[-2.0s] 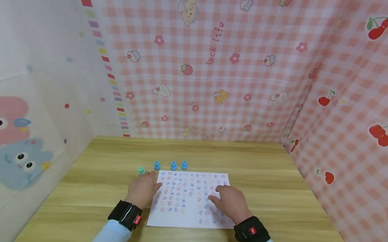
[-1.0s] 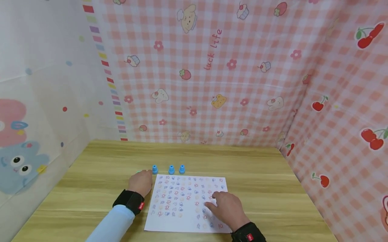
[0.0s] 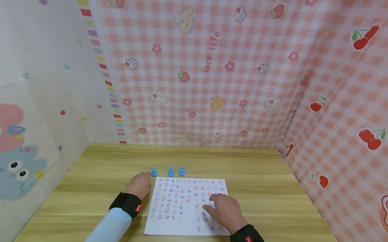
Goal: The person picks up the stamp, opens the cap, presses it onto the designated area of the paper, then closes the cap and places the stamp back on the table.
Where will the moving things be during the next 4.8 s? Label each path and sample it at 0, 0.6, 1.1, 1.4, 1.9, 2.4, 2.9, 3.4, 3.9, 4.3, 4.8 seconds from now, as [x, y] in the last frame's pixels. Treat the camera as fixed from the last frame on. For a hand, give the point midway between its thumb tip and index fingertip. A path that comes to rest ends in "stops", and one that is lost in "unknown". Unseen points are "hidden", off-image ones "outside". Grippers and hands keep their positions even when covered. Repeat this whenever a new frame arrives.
pink stamp: hidden [167, 183] [183, 187] [189, 190] [195, 194] [191, 194] [191, 192] [191, 190] [186, 186] [186, 190] [187, 196]
pink stamp cap: hidden hidden hidden hidden [198, 194] [195, 194] [195, 192] [199, 189] [205, 187] [208, 192] hidden
left hand: [150, 178] [171, 180] [186, 184] [191, 187] [195, 191] [192, 190] [192, 190] [192, 188] [188, 185] [189, 188] [190, 194]
right hand: [206, 201] [204, 197] [202, 193] [201, 190] [198, 188] [192, 187] [194, 187] [197, 184] [202, 182] [205, 185] [205, 185]

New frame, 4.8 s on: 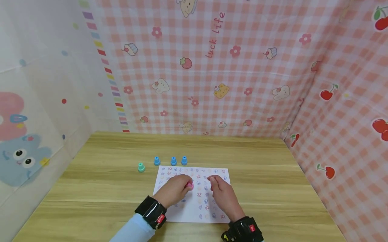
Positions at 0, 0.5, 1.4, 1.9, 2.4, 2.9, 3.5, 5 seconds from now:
pink stamp: [190, 186] [192, 191] [194, 193] [194, 194] [194, 194] [188, 181] [196, 181] [203, 182]
left hand: [192, 184] [192, 188] [193, 191] [193, 191] [193, 191] [192, 181] [198, 179] [205, 181]

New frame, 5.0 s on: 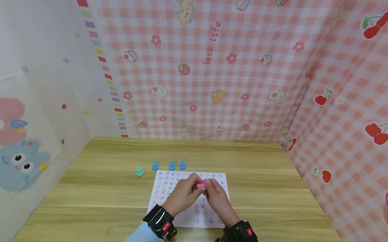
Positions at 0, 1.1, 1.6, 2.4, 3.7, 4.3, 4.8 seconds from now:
pink stamp: [201, 186] [155, 175] [137, 178] [114, 175] hidden [111, 169] [111, 170]
left hand: [203, 184] [159, 173] [143, 175] [118, 173] [118, 166] [114, 163] [128, 159]
right hand: [203, 179] [211, 184] [212, 190] [215, 199] stops

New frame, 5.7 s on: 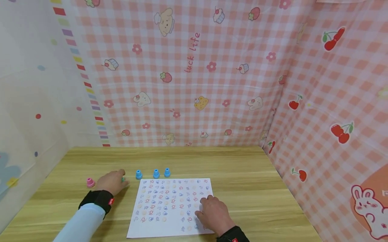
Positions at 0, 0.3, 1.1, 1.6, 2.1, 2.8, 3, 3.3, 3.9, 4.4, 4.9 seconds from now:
mint green stamp: [123, 179] [124, 181] [123, 182] [125, 182] [136, 185] [154, 187] [161, 188] [170, 191] [183, 198] [184, 199] [179, 193]
left hand: [128, 176] [128, 179] [126, 178] [129, 180] [140, 181] [157, 184] [163, 186] [172, 189] [185, 196] [186, 197] [181, 190]
right hand: [198, 205] [198, 205] [198, 206] [197, 204] [196, 203] [194, 200] [193, 199] [190, 196] [186, 191] [187, 193] [189, 190]

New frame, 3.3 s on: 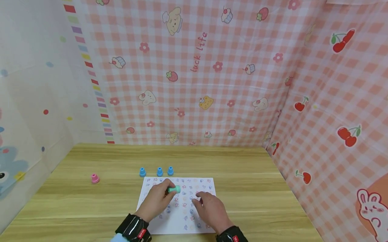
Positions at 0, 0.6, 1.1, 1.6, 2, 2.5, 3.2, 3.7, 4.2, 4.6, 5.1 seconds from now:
mint green stamp: [175, 190] [187, 197] [188, 198] [183, 192] [178, 193] [176, 203] [178, 206] stops
left hand: [176, 187] [189, 195] [190, 195] [185, 188] [180, 190] [179, 201] [180, 205] stops

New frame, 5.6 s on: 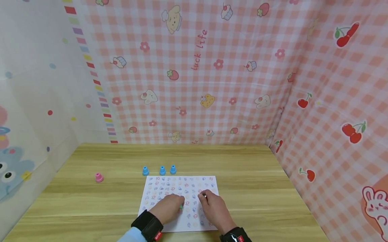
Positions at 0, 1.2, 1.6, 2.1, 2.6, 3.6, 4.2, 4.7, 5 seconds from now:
mint green stamp: [181, 207] [178, 194] [183, 190] [190, 194] [192, 194] [190, 192] [166, 183] [127, 182] [114, 182]
left hand: [183, 205] [182, 192] [185, 188] [191, 192] [194, 192] [191, 190] [169, 181] [133, 180] [119, 179]
right hand: [198, 192] [198, 192] [197, 189] [196, 188] [196, 188] [194, 187] [198, 195] [201, 199] [201, 200]

